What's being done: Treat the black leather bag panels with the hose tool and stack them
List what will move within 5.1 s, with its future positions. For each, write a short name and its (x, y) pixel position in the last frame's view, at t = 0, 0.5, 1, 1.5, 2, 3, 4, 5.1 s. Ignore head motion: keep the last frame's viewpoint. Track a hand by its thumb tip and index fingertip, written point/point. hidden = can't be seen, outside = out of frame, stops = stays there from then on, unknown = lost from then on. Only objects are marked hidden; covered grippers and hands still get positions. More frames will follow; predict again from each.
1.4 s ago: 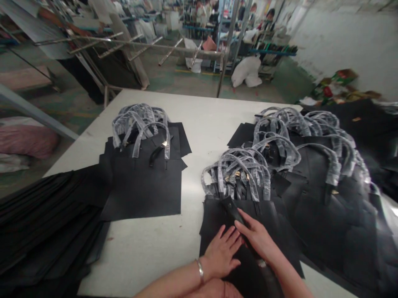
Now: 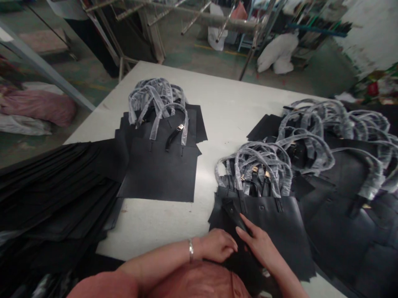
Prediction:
black trimmer tool with hose: (240, 225) (255, 230) (242, 229) (242, 228) (236, 222) (302, 236) (327, 245) (287, 255)
black leather bag panel with wrapped handle: (264, 236) (264, 236) (264, 236) (264, 236) (264, 236) (264, 236) (264, 236) (282, 250)
left hand: (233, 249)/(239, 252) (225, 200)/(227, 200) (227, 198)/(223, 199) (226, 231)/(230, 225) (225, 231)/(230, 227) (255, 249)/(261, 233) (251, 243)/(259, 233) (250, 206)/(247, 213)
right hand: (238, 226)/(239, 214) (250, 228)/(253, 215) (241, 233)/(242, 220) (238, 226)/(240, 216) (231, 217)/(234, 208) (295, 224)/(291, 221) (326, 229)/(319, 224) (290, 255)/(276, 234)

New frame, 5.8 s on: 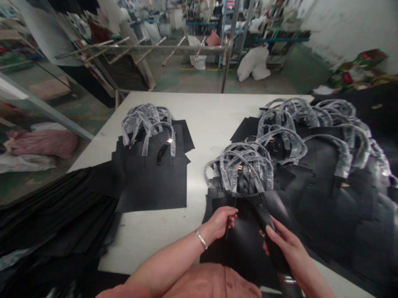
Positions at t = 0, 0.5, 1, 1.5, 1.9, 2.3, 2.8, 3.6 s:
black trimmer tool with hose: (270, 235) (258, 239) outside outside outside outside (289, 263) (282, 250)
black leather bag panel with wrapped handle: (249, 236) (254, 236) (254, 237) (253, 241) (218, 248) (244, 231) stops
left hand: (239, 211)/(238, 216) (236, 218)/(236, 216) (219, 204)/(218, 199) (228, 201)/(227, 189) (237, 191)/(237, 168) (255, 235)/(261, 223) (244, 243)/(251, 228) (250, 258)/(254, 237)
right hand: (266, 226)/(264, 215) (253, 238)/(252, 221) (329, 290)/(331, 284) outside outside outside (282, 248)/(279, 237) (279, 242)/(276, 230)

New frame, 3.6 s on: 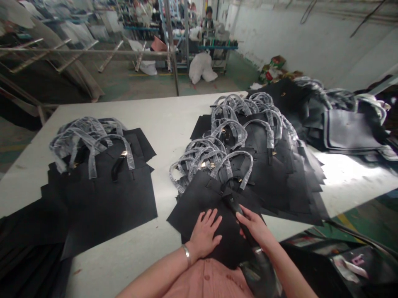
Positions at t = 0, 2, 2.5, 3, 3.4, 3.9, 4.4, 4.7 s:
black trimmer tool with hose: (241, 219) hidden (239, 216) (216, 212) (204, 212) (207, 212) (207, 216) (206, 216)
black leather bag panel with wrapped handle: (211, 215) (214, 212) (119, 189) (114, 192) stops
left hand: (223, 237)/(223, 218) (200, 188)/(196, 184) (91, 176)/(79, 174) (204, 223)/(208, 215) (204, 226)/(208, 221) (187, 204)/(191, 201) (190, 200)/(189, 201) (184, 186)/(185, 190)

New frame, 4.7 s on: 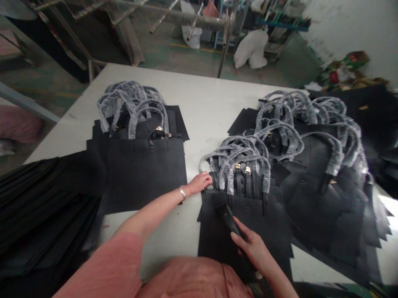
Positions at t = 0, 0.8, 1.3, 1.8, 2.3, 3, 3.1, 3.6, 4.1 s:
black trimmer tool with hose: (233, 225) (233, 230) (229, 223) (222, 210) (230, 214) (226, 228) (227, 227) (226, 228) (221, 218)
left hand: (212, 183)/(211, 187) (216, 187)/(213, 190) (213, 222)/(217, 221) (213, 223)/(217, 220) (224, 232)/(229, 225) (211, 204)/(209, 203) (211, 204)/(209, 203) (207, 199)/(207, 203) (209, 228)/(214, 223)
right hand: (233, 232)/(232, 217) (232, 234)/(231, 217) (225, 221)/(226, 210) (219, 209)/(223, 200) (227, 214)/(231, 204) (224, 230)/(225, 218) (225, 230)/(226, 217) (224, 230)/(225, 217) (216, 214)/(218, 205)

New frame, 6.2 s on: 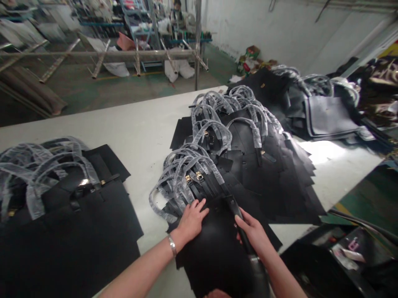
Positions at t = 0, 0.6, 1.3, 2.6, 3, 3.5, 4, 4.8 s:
black trimmer tool with hose: (240, 222) (251, 208) hidden (232, 257) (230, 259) (233, 246) (235, 273) (229, 264)
black leather bag panel with wrapped handle: (224, 244) (224, 244) (224, 244) (233, 248) (235, 248) (237, 248) (237, 250) (236, 253)
left hand: (198, 216)/(209, 210) (200, 219)/(210, 211) (200, 180)/(203, 182) (203, 226)/(204, 234) (205, 231)/(208, 237) (206, 237)/(212, 242) unknown
right hand: (235, 214)/(236, 205) (246, 197)/(246, 191) unknown

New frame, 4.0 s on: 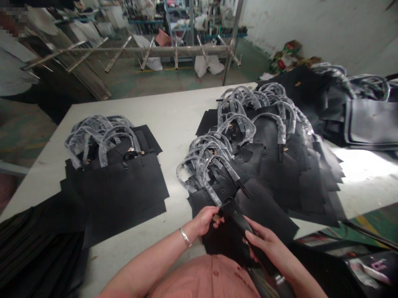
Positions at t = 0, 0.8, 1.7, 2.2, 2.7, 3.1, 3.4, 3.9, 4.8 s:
black trimmer tool with hose: (245, 230) (241, 223) (294, 246) (302, 243) (255, 234) (249, 230) (247, 215) (253, 195) (242, 188)
black leather bag panel with wrapped handle: (246, 222) (246, 223) (241, 214) (225, 213) (215, 196) stops
right hand: (245, 228)/(240, 214) (240, 227)/(237, 211) (294, 239)/(296, 232) (301, 238)/(302, 232) (254, 232)/(251, 221) (247, 230)/(243, 219) (244, 214)/(244, 206) (246, 193)/(249, 186) (239, 188)/(239, 179)

